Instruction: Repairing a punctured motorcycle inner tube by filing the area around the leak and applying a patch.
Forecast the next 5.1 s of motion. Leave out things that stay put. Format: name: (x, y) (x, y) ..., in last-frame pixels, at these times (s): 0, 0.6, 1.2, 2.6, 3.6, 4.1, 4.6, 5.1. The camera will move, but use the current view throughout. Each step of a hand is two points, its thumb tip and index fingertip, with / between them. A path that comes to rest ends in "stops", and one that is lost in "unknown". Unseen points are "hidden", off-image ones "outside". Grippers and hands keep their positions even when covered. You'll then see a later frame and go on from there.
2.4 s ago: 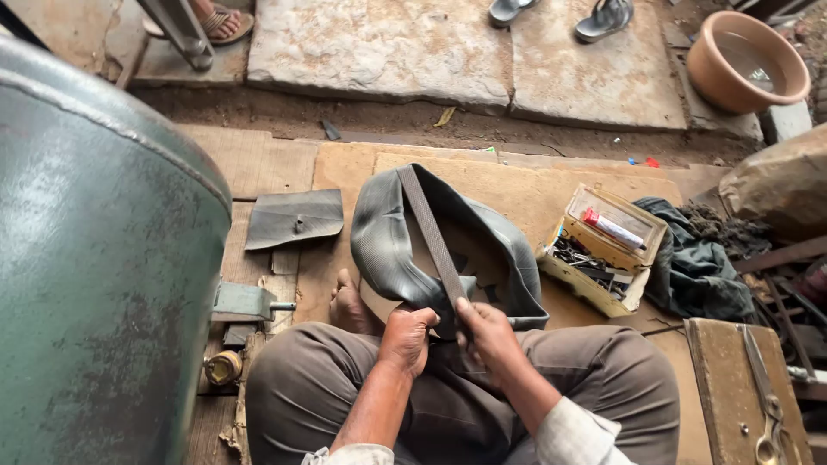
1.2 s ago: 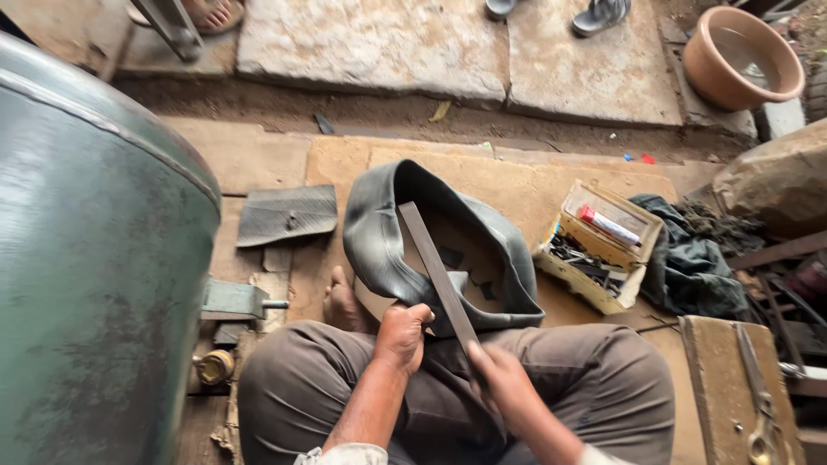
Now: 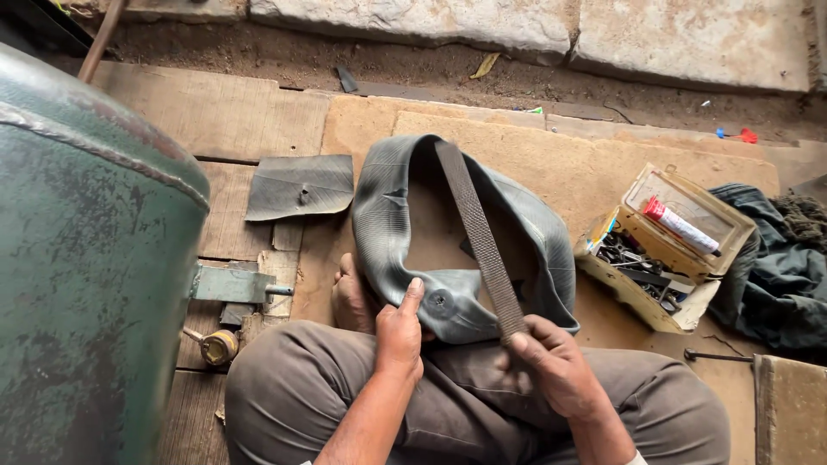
long flat metal file: (483, 245) (447, 287) (467, 291) (477, 351) (430, 239) (432, 277) (469, 350) (451, 297)
left hand: (415, 280)/(427, 298) (414, 288)/(426, 287) (424, 292)/(434, 308) (418, 286)/(419, 280) (416, 288)/(420, 282) (417, 291)/(423, 281) (423, 292)/(426, 280) (420, 293)/(432, 291)
right hand: (522, 333)/(511, 335) (484, 355)/(482, 367) (521, 323)/(534, 309) (516, 446)/(517, 403) (447, 308)/(458, 272) (459, 359)/(464, 319) (495, 430)/(495, 386) (471, 381)/(479, 342)

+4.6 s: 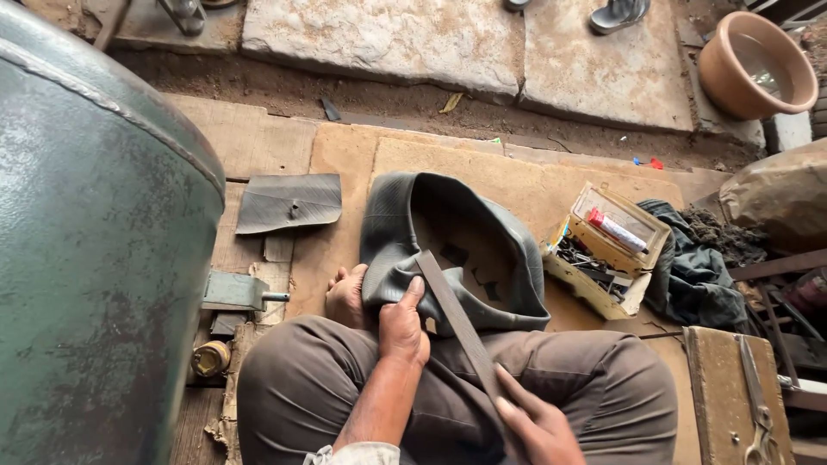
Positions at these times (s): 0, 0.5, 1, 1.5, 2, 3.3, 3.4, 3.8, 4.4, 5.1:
long flat metal file: (461, 325) (443, 280) (454, 291) (428, 249) (451, 312) (457, 313) (434, 278) (453, 298) (449, 252) (443, 249)
left hand: (417, 277)/(417, 268) (414, 278)/(422, 278) (431, 304)/(428, 304) stops
right hand: (492, 390)/(485, 357) (466, 352)/(467, 320) (486, 363)/(483, 332) (455, 316)/(456, 288) (484, 389)/(483, 356) (499, 392)/(493, 357) (467, 346)/(467, 311) (497, 371)/(497, 345) (478, 324)/(482, 293) (471, 315)/(473, 288)

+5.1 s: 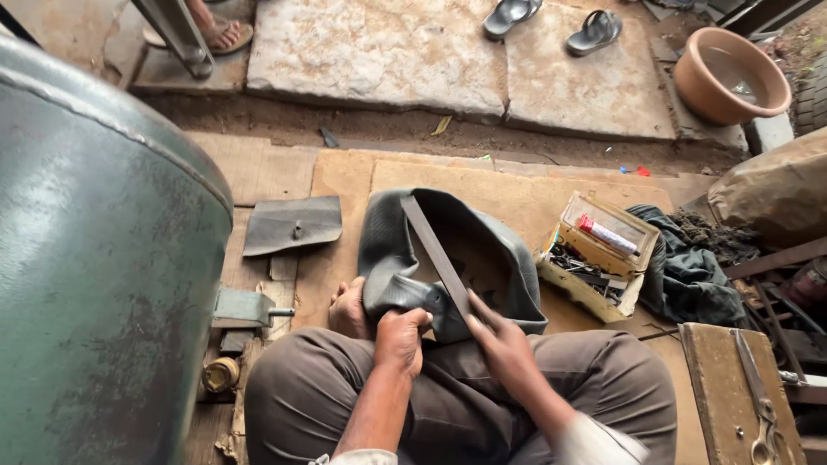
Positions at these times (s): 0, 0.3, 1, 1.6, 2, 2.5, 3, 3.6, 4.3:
long flat metal file: (439, 258) (444, 307) (445, 300) (461, 323) (455, 249) (426, 256) (456, 311) (465, 337) (469, 332)
right hand: (469, 320)/(470, 295) (477, 379)/(475, 345) (478, 365)/(480, 332) (500, 394)/(501, 364) (475, 307)/(479, 283) (452, 310)/(457, 283) (495, 379)/(494, 350) (503, 402)/(499, 371) (504, 399)/(502, 367)

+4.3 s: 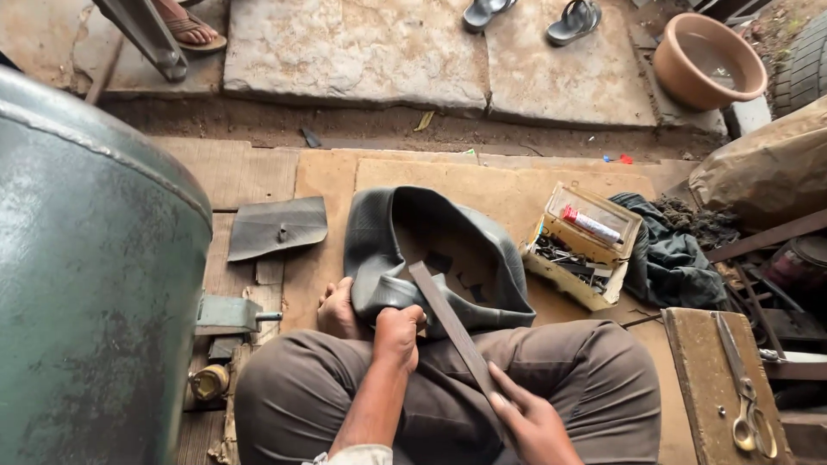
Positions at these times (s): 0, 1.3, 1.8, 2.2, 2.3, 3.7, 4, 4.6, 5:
long flat metal file: (456, 331) (457, 338) (440, 284) (424, 277) (419, 252) (414, 248) (426, 258) (418, 259) (416, 254)
left hand: (423, 313)/(421, 316) (424, 312)/(424, 313) (422, 313)/(420, 312) (423, 313)/(421, 309) (418, 313)/(418, 309) (421, 321)/(420, 321) (410, 290)/(422, 295) (400, 281)/(409, 283) (398, 281)/(410, 283)
right hand: (492, 395)/(490, 364) (499, 410)/(495, 378) (473, 346)/(476, 319) (454, 339)/(458, 311) (443, 303)/(446, 279) (439, 299)/(442, 274) (462, 311)/(458, 290) (458, 310)/(454, 289) (459, 304)/(453, 286)

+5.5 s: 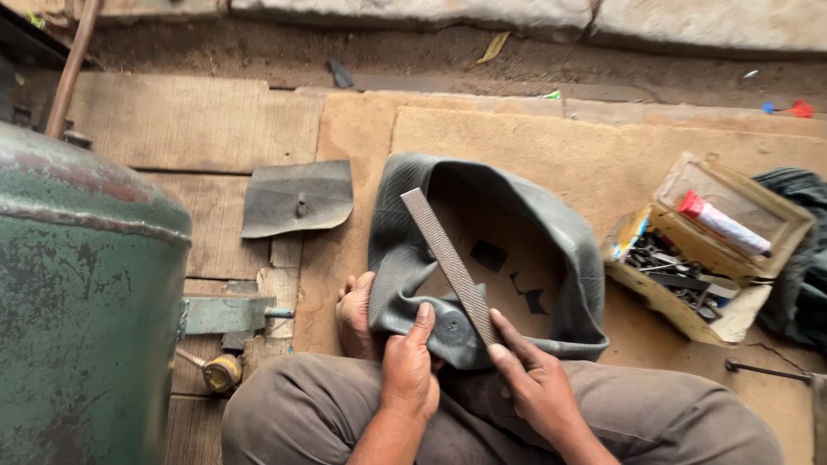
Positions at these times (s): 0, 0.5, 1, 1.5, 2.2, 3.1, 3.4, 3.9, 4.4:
long flat metal file: (452, 269) (468, 295) (519, 320) (517, 313) (500, 314) (476, 321) (478, 344) (514, 398) (452, 289)
dark grey rubber inner tube: (397, 252) (409, 271) (407, 276) (407, 270) (403, 275) (403, 278) (399, 280) (384, 268) (386, 270)
left hand: (423, 306)/(438, 314) (429, 318)/(448, 333) (419, 315)/(437, 314) (424, 312)/(445, 319) (419, 314)/(446, 323) (428, 314)/(450, 328) (452, 348)/(452, 346) (452, 359)/(447, 359) (448, 360)/(442, 356)
right hand: (492, 347)/(494, 314) (478, 376)/(499, 325) (532, 374)/(506, 354) (512, 412)/(501, 371) (498, 402)/(502, 379) (497, 395)/(490, 365) (507, 427)/(494, 394) outside/(560, 456) (481, 373)/(486, 327)

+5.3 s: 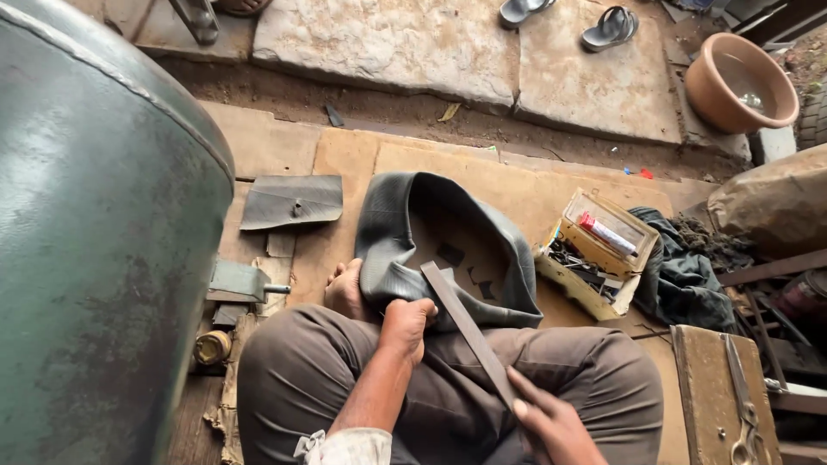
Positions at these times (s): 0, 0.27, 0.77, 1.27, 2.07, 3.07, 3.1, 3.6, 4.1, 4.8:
long flat metal file: (473, 336) (434, 268) (466, 332) (465, 289) (468, 328) (438, 248) (441, 250) (438, 278) (449, 301) (464, 333)
right hand: (512, 401)/(504, 370) (464, 328)/(466, 298) (509, 409)/(503, 378) (499, 358)/(496, 327) (507, 404)/(501, 371) (455, 300)/(458, 276) (459, 307)/(462, 282) (466, 346)/(465, 315) unknown

